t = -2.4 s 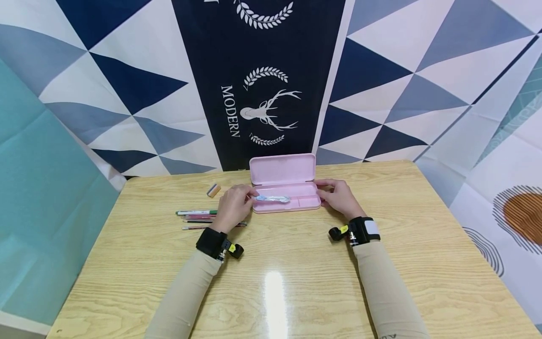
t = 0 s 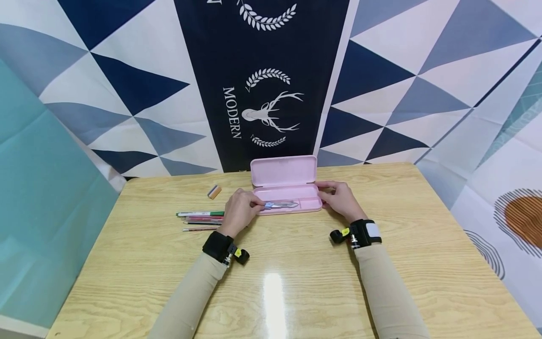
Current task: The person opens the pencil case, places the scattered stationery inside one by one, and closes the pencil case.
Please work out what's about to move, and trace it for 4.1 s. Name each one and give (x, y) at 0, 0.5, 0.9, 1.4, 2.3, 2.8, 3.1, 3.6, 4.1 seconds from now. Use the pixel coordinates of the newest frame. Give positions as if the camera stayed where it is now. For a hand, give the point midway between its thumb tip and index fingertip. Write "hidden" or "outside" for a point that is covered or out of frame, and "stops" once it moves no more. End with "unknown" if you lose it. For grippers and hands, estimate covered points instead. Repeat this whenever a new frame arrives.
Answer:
left hand: (273, 205) (273, 205) (273, 205) (272, 201) (270, 194) (268, 194) (268, 193) (261, 190) (252, 190)

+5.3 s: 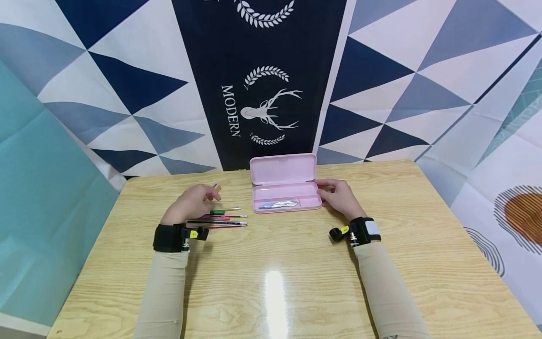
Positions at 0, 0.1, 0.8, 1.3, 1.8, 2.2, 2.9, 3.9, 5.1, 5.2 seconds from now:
left hand: (225, 204) (224, 205) (216, 213) (215, 213) (215, 214) (215, 213) (217, 212) (216, 215) (217, 205) (218, 204)

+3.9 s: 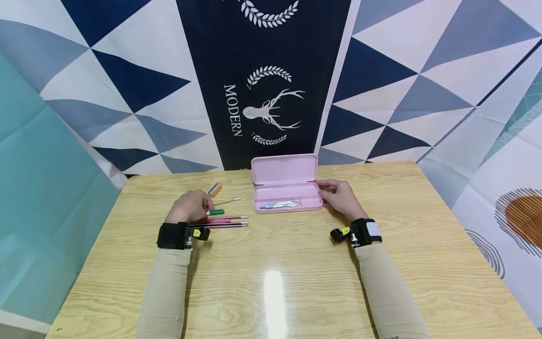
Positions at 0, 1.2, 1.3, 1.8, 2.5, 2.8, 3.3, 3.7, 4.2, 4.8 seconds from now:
white marker with green cap: (207, 213) (208, 205) (208, 204) (209, 198) (208, 193) (209, 191) (209, 187) (210, 186) (217, 188) (226, 189)
left hand: (217, 214) (218, 205) (219, 204) (220, 198) (219, 193) (219, 190) (222, 186) (225, 184) (229, 185) (239, 187)

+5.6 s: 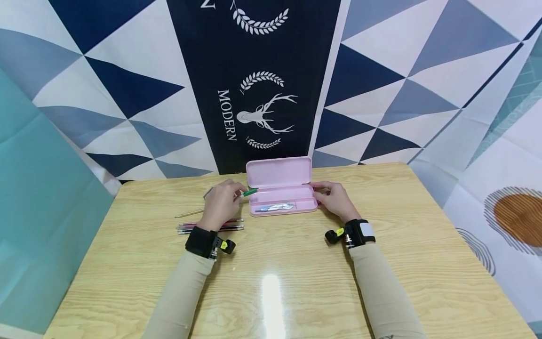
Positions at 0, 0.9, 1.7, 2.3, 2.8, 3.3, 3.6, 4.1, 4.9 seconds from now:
white marker with green cap: (238, 197) (253, 195) (271, 193) (273, 192) (278, 191) (278, 196) stops
left hand: (251, 194) (267, 195) (284, 192) (286, 191) (291, 190) (291, 194) stops

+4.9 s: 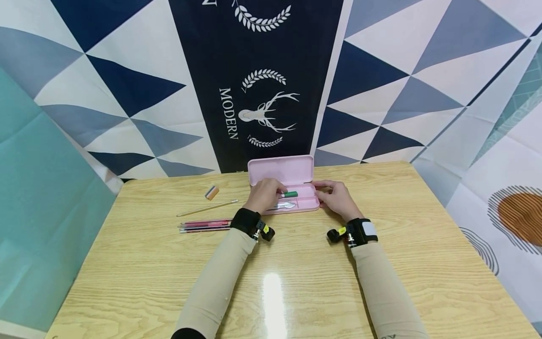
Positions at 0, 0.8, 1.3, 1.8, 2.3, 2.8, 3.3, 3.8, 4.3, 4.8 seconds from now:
left hand: (292, 194) (292, 194) (294, 191) (294, 185) (289, 184) (279, 184) (269, 183) (257, 182) (247, 184) (234, 187)

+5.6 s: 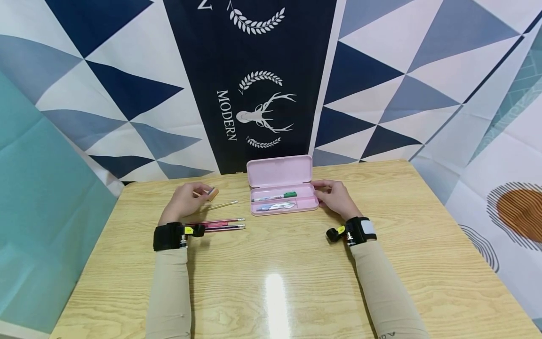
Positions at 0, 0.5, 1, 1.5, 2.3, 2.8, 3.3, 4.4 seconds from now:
yellow pencil: (207, 209) (207, 209) (207, 209) (207, 209) (209, 210) (209, 209) (212, 208) (215, 193)
left hand: (218, 194) (209, 201) (208, 209) (207, 215) (206, 215) (206, 214) (208, 212) (209, 197)

